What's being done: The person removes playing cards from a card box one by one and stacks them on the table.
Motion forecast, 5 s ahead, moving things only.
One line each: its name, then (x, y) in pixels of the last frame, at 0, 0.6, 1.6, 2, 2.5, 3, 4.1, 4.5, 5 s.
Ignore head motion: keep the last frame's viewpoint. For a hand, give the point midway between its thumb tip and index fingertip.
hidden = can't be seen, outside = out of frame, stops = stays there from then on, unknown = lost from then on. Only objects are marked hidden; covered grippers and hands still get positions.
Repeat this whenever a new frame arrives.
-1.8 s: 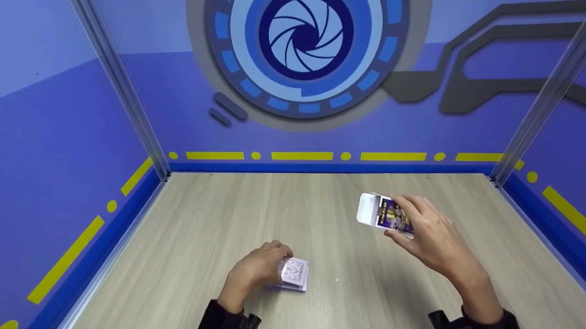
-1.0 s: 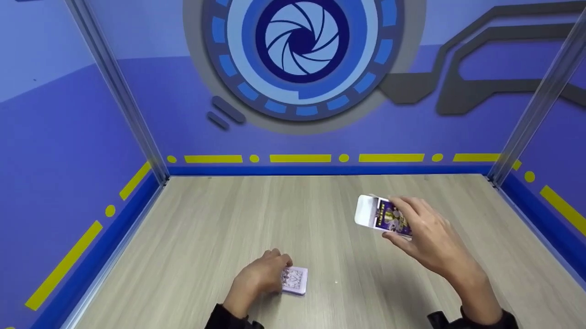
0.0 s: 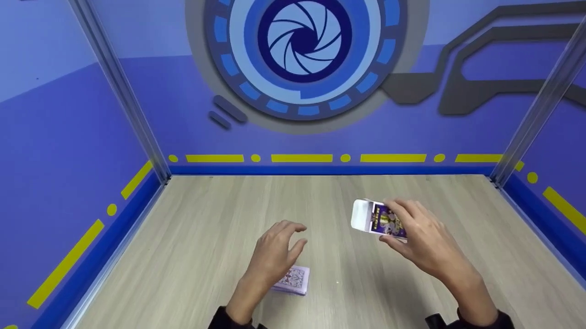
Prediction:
purple card box: (385, 220) (361, 234) (344, 249) (345, 248) (353, 241) (354, 242) (377, 226) (382, 224) (382, 223)
patterned playing card: hidden hidden hidden (324, 249) (322, 241) (321, 241) (302, 242) (294, 265) (294, 275)
left hand: (309, 238) (333, 247) (329, 247) (327, 245) (319, 236) (326, 245) (303, 244) (293, 267) (291, 275)
right hand: (386, 223) (361, 237) (345, 254) (345, 252) (351, 246) (352, 245) (375, 230) (380, 228) (380, 229)

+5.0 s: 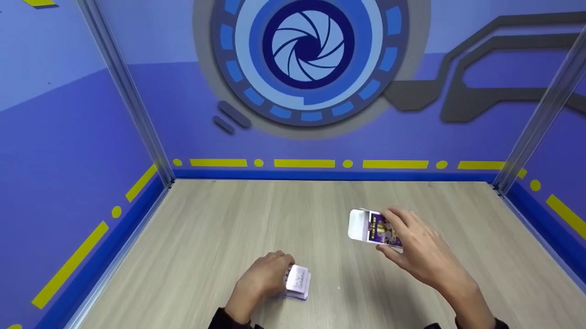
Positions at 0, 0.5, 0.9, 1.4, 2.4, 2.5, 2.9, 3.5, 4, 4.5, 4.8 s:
purple card box: (383, 228) (383, 229) (382, 230) (381, 229) (356, 245) (352, 247) (347, 251) (343, 254) (345, 253) (351, 248) (351, 248)
patterned playing card: (295, 278) (295, 282) (297, 283) (299, 289) stops
left hand: (292, 279) (289, 283) (291, 285) (300, 278) (323, 244) (326, 246) (328, 248) (328, 252) (324, 250) (323, 247) (332, 252)
right hand: (381, 234) (382, 234) (381, 234) (380, 235) (355, 249) (351, 251) (346, 256) (343, 258) (345, 257) (349, 253) (349, 253)

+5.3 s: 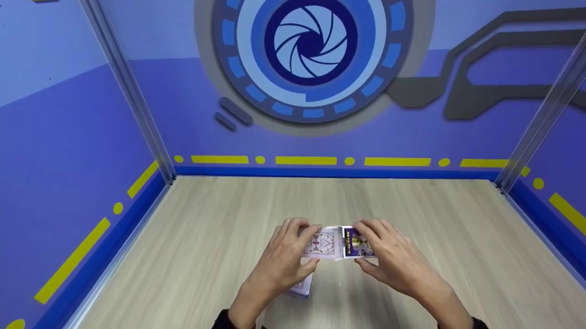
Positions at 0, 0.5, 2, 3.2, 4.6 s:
purple card box: (359, 242) (381, 230) (389, 228) (387, 229) (350, 252)
patterned playing card: (320, 243) (302, 247) (299, 280) stops
left hand: (324, 246) (304, 249) (295, 282) (308, 278) (332, 248)
right hand: (357, 247) (379, 234) (387, 232) (385, 233) (349, 256)

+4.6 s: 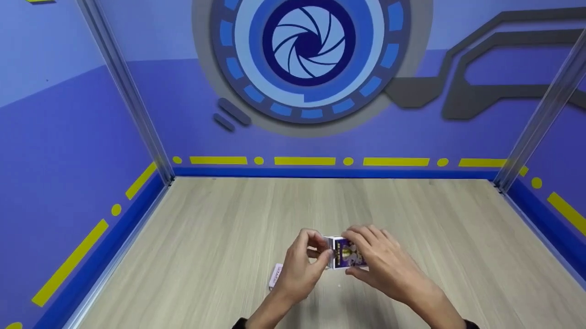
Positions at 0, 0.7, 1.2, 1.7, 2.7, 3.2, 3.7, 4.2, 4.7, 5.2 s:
purple card box: (349, 252) (346, 256) (350, 251) (353, 247) (366, 238) (390, 224) (401, 218) (399, 220) stops
patterned playing card: hidden hidden (324, 250) (320, 246) (308, 242) (297, 247) (293, 264) (296, 277) (297, 281) (297, 285)
left hand: (331, 249) (329, 251) (324, 243) (325, 245) (315, 248) (303, 246) (297, 263) (294, 277) (294, 280) (296, 286)
right hand: (348, 257) (345, 260) (349, 254) (351, 252) (365, 242) (389, 229) (400, 224) stops

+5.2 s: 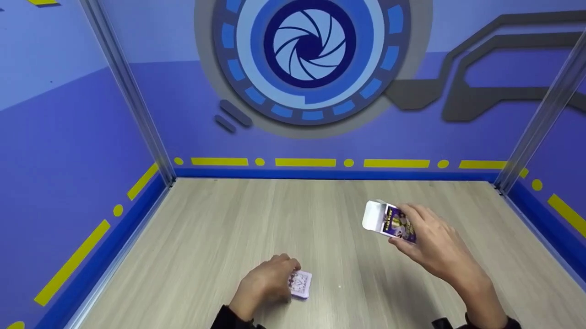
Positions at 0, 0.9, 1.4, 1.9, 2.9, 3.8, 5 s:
purple card box: (396, 223) (396, 224) (393, 225) (376, 235) (348, 254) (355, 247) (369, 237)
patterned playing card: hidden hidden hidden hidden hidden (318, 245) (301, 241)
left hand: (297, 287) (309, 288) (310, 287) (309, 247) (332, 252) (318, 238) (308, 244)
right hand: (396, 227) (394, 229) (392, 230) (375, 240) (346, 258) (353, 252) (368, 241)

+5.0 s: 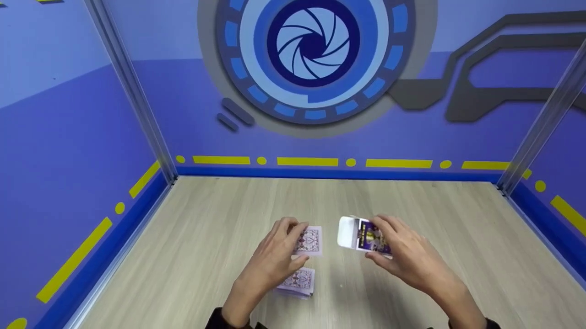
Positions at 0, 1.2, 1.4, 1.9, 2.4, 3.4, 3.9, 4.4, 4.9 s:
purple card box: (372, 237) (389, 227) (390, 227) (388, 228) (388, 228) (376, 235) (360, 248) (353, 253) (349, 256)
patterned playing card: (307, 240) (305, 275) (305, 277) (307, 280) (308, 281) (288, 275) stops
left hand: (311, 243) (302, 277) (302, 280) (305, 284) (309, 287) (322, 246) (339, 252) stops
right hand: (370, 241) (388, 232) (388, 233) (387, 233) (386, 233) (375, 240) (359, 251) (353, 257) (349, 260)

